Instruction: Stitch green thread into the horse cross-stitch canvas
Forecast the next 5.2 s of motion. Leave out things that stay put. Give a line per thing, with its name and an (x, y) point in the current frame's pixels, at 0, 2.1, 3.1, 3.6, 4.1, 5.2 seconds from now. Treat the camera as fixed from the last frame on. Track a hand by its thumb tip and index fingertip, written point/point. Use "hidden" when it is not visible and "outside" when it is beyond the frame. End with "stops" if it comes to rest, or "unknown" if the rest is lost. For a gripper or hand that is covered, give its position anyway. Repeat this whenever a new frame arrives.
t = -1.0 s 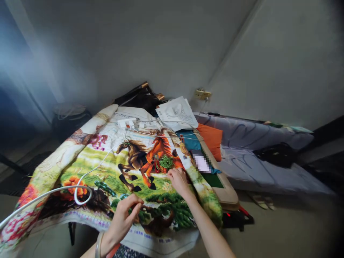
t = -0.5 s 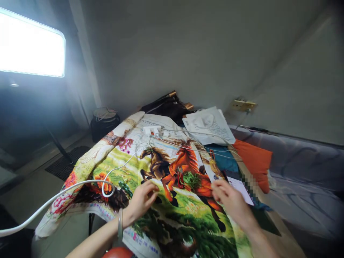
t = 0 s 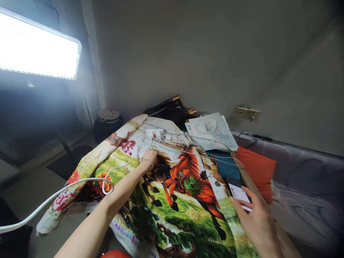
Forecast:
needle with green thread: (191, 179) (191, 220) (150, 210) (182, 204) (191, 206) (204, 192)
left hand: (155, 156)/(154, 160) (138, 217)/(135, 220) (126, 214)/(124, 220) (114, 201)/(112, 207) (146, 205)/(143, 205) (178, 178)/(177, 180)
right hand: (231, 196)/(237, 188) (234, 218)/(232, 212) (166, 217)/(165, 213) (241, 202)/(244, 211) (240, 203)/(245, 197) (233, 209)/(226, 209)

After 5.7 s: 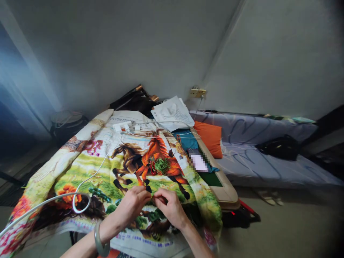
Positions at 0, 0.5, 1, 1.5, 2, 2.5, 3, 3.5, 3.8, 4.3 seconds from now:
needle with green thread: (152, 196) (151, 178) (145, 197) (145, 207) (145, 204) (142, 208) (143, 208) (141, 214) (146, 212) (146, 213)
left hand: (149, 197)/(150, 202) (139, 164)/(140, 167) (144, 197)/(143, 196) (147, 207)/(144, 214) (133, 196)/(131, 207) (132, 199)/(133, 203) (132, 202)/(132, 211) (137, 202)/(137, 200) (135, 206)/(138, 210) (136, 204)/(138, 214)
right hand: (152, 198)/(153, 204) (160, 188)/(162, 196) (146, 195)/(145, 197) (145, 204)/(145, 211) (153, 204)/(155, 213) (151, 211)/(153, 220) (154, 208)/(155, 216) (146, 219)/(150, 229) (155, 215)/(158, 225) (148, 215)/(149, 225)

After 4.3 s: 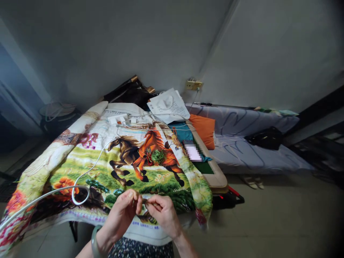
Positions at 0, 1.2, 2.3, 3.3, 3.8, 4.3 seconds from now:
needle with green thread: (144, 200) (137, 198) (139, 201) (139, 201) (137, 199) (136, 199)
left hand: (134, 192)/(136, 202) (136, 196)/(137, 206) (137, 197)/(136, 208) (136, 202)/(137, 204) (138, 199)/(136, 202) (136, 199)/(134, 204)
right hand: (146, 202)/(147, 211) (143, 199)/(136, 202) (144, 199)/(140, 208) (144, 199)/(139, 207) stops

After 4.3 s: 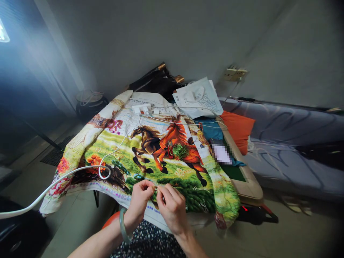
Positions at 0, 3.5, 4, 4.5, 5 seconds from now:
horse cross-stitch canvas: (141, 161) (149, 167) (149, 164) (150, 164) (147, 166)
needle with green thread: (156, 186) hidden hidden hidden (155, 215)
left hand: (156, 186)/(154, 191) (109, 199)/(113, 200) (121, 202)/(123, 193) (131, 206)/(134, 210) (136, 225)/(138, 211)

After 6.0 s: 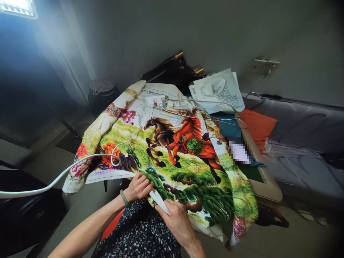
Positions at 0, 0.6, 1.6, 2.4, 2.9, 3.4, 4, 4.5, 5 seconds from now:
horse cross-stitch canvas: (160, 156) (160, 156) (160, 147) stops
needle with green thread: (162, 206) (164, 218) (156, 172) (155, 171) (155, 171) (154, 171) (154, 170) (153, 169) (152, 167)
left hand: (151, 184)/(152, 188) (151, 182)/(152, 182) (152, 167)/(145, 164) (152, 166)/(145, 165) stops
right hand: (157, 202)/(161, 213) (158, 222)/(150, 215) (156, 172)/(153, 173) (155, 171)/(151, 173) (154, 171)/(151, 173) (154, 170)/(151, 173) (153, 168)/(150, 173) (154, 168)/(151, 172) (156, 169)/(151, 168)

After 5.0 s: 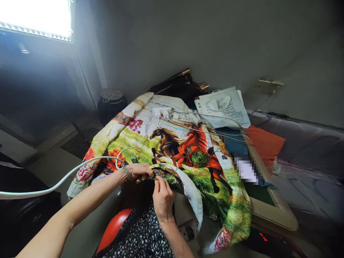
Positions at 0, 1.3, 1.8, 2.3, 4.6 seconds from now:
needle with green thread: (156, 177) hidden hidden (180, 187) (162, 183)

